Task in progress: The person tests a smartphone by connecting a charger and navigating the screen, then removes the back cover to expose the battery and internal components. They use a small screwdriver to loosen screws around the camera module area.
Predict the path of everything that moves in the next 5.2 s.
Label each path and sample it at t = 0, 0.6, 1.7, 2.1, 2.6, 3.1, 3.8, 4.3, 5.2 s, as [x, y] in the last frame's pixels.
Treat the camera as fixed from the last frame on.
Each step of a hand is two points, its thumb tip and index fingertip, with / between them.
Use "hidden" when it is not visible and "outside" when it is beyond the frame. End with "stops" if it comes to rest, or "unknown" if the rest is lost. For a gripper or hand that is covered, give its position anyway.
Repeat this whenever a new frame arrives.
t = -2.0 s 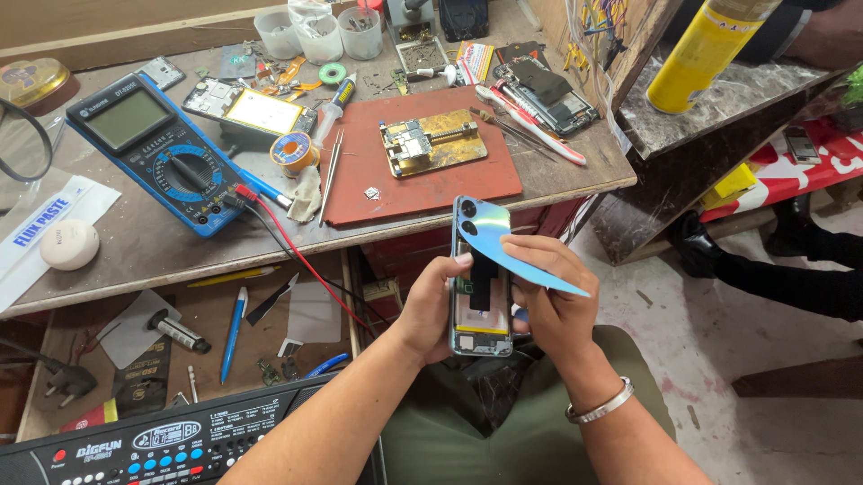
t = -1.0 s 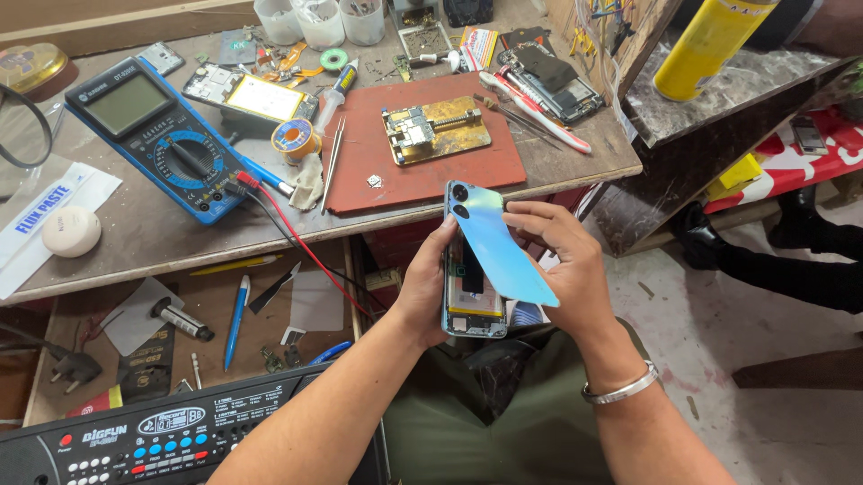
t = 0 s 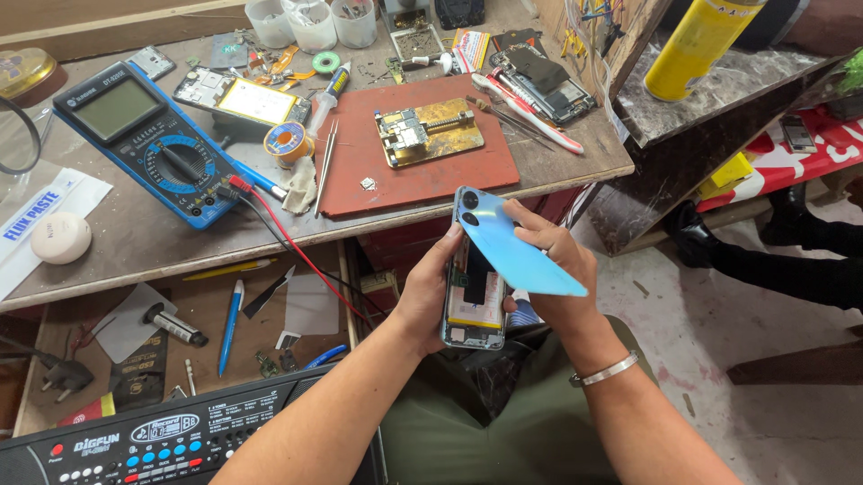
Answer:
opened smartphone with exposed battery: [475, 275] [480, 273] [466, 263] [463, 260] [460, 255] [454, 256] [449, 271] [448, 269] [438, 250]
blue phone back cover with dark inner side: [514, 249] [531, 225] [660, 157] [617, 199] [649, 252] [679, 209] [688, 70] [686, 81] [668, 91]
left hand: [454, 226]/[503, 248] [456, 222]/[513, 240] [441, 217]/[503, 231] [438, 214]/[498, 222] [436, 212]/[491, 217] [427, 211]/[486, 217] [421, 226]/[482, 232] [420, 224]/[480, 227] [393, 211]/[458, 200]
right hand: [512, 243]/[524, 234] [524, 230]/[515, 216] [627, 195]/[623, 181] [607, 226]/[598, 214] [614, 275]/[627, 241] [678, 222]/[664, 211] [677, 66]/[679, 61] [676, 81]/[688, 74] [534, 109]/[522, 82]

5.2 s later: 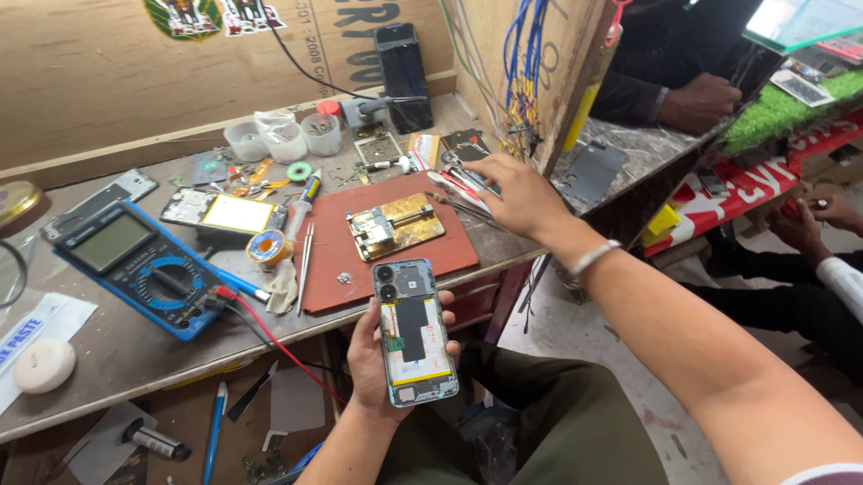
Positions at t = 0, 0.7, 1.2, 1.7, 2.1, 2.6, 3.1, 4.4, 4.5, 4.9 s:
opened smartphone with exposed battery: [414, 330] [422, 331] [426, 332] [439, 353] stops
small silver screwdriver with pink cap: [468, 176] [488, 183] [503, 187] [557, 280] [521, 276] [507, 279] [477, 304] [470, 294] [467, 302] [471, 296]
left hand: [370, 299]/[428, 282] [384, 297]/[444, 287] [385, 296]/[444, 278] [390, 291]/[458, 274] [397, 292]/[450, 265] stops
right hand: [484, 193]/[471, 172] [461, 185]/[473, 182] [509, 167]/[503, 168] [558, 292]/[554, 270] [505, 287]/[564, 238] [494, 294]/[548, 245] [469, 319]/[499, 289] [467, 308]/[481, 275] [467, 288]/[482, 264] [483, 291]/[490, 266]

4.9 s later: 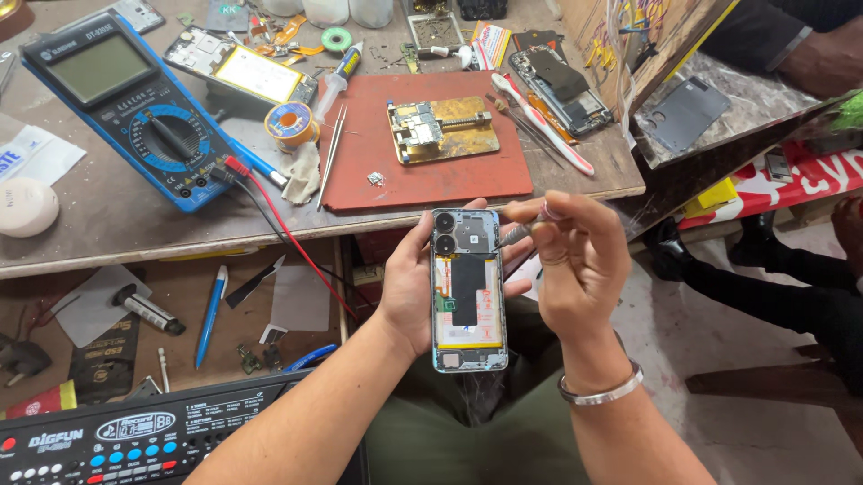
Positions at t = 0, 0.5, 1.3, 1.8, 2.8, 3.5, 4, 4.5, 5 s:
small silver screwdriver with pink cap: [523, 229] [534, 221] [539, 219] [540, 203] [485, 239] [552, 192] [548, 188] [537, 188] [517, 195]
right hand: [535, 227]/[552, 199] [528, 220]/[559, 183] [541, 223]/[569, 178] [514, 224]/[573, 153] [476, 263]/[521, 189] [530, 212]/[604, 158] [530, 206]/[598, 158] [523, 206]/[578, 151] [525, 204]/[540, 167]

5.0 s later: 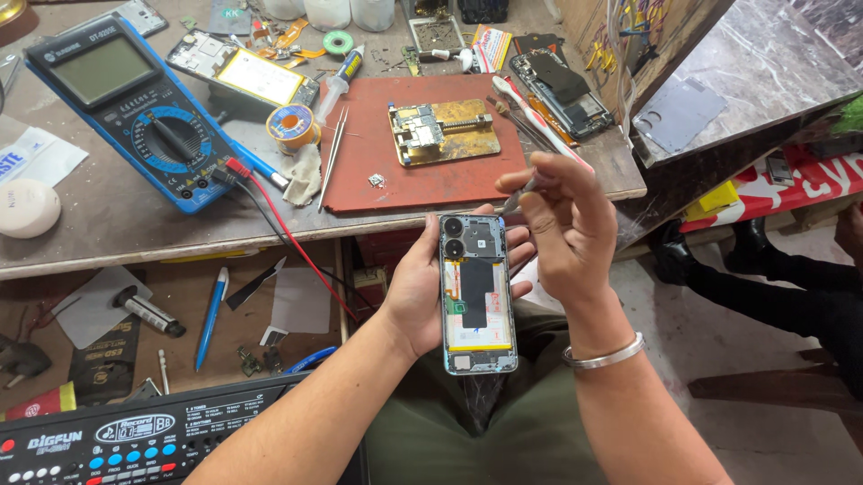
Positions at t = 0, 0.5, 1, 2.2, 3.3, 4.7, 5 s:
small silver screwdriver with pink cap: [518, 197] [520, 193] [534, 184] [546, 176] [550, 167] [518, 184] [508, 188]
right hand: [526, 206]/[541, 169] [523, 201]/[536, 164] [527, 181]/[562, 147] [563, 173]/[586, 135] [517, 186]/[590, 129] [499, 221]/[489, 146] [498, 223]/[478, 155]

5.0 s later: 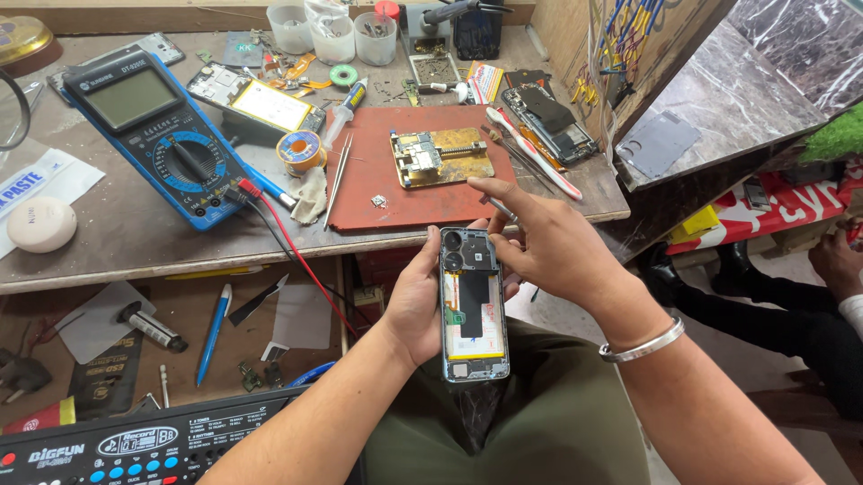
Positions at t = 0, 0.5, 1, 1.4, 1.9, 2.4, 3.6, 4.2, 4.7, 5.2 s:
small silver screwdriver with pink cap: [502, 209] [491, 217] [487, 216] [487, 224] [531, 194] [556, 205] [533, 216] [531, 204] [539, 202] [538, 206]
right hand: [493, 242]/[473, 178] [488, 248]/[468, 191] [490, 244]/[465, 193] [491, 256]/[470, 207] [525, 217]/[507, 162] [554, 209]/[623, 161] [511, 229]/[556, 192] [526, 217]/[564, 168] [510, 218]/[569, 161] [519, 227]/[572, 166]

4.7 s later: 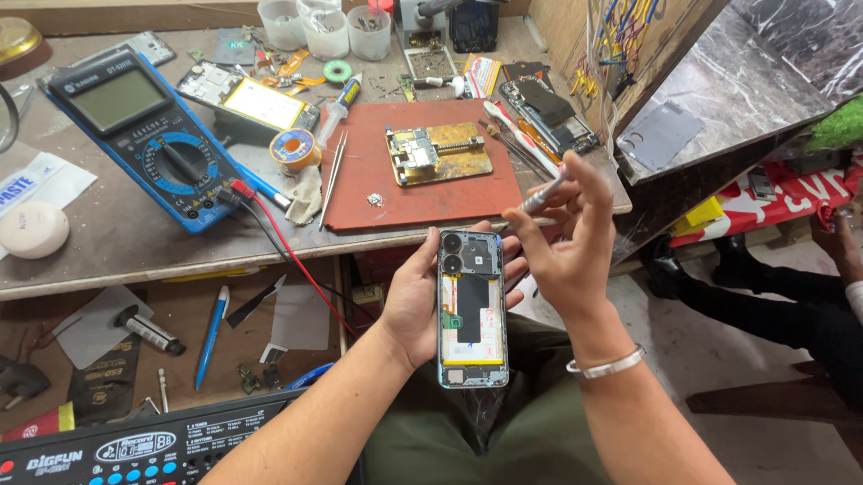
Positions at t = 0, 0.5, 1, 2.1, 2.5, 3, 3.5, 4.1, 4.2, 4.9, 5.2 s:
opened smartphone with exposed battery: [472, 309] [471, 308] [473, 307] [470, 309] [471, 309] [476, 308] [469, 298] [466, 288] [464, 285] [468, 254] [459, 243]
small silver screwdriver with pink cap: [538, 198] [537, 201] [505, 217] [488, 226] [488, 242] [503, 215] [427, 289] [521, 250] [551, 256] [549, 294] [544, 276]
left hand: [431, 225]/[494, 219] [430, 224]/[494, 218] [433, 225]/[491, 218] [433, 227]/[498, 231] [435, 228]/[495, 226] [436, 229]/[497, 230] [415, 224]/[473, 216] [409, 221]/[466, 202] [405, 217]/[461, 198] [407, 218]/[486, 213] [399, 216]/[480, 207]
right hand: [510, 214]/[568, 155] [519, 223]/[571, 160] [510, 244]/[490, 185] [492, 248]/[476, 205] [497, 268]/[481, 216] [494, 237]/[496, 208] [434, 304]/[431, 256] [505, 261]/[520, 232] [526, 259]/[532, 258] [524, 302]/[501, 298] [534, 279]/[512, 283]

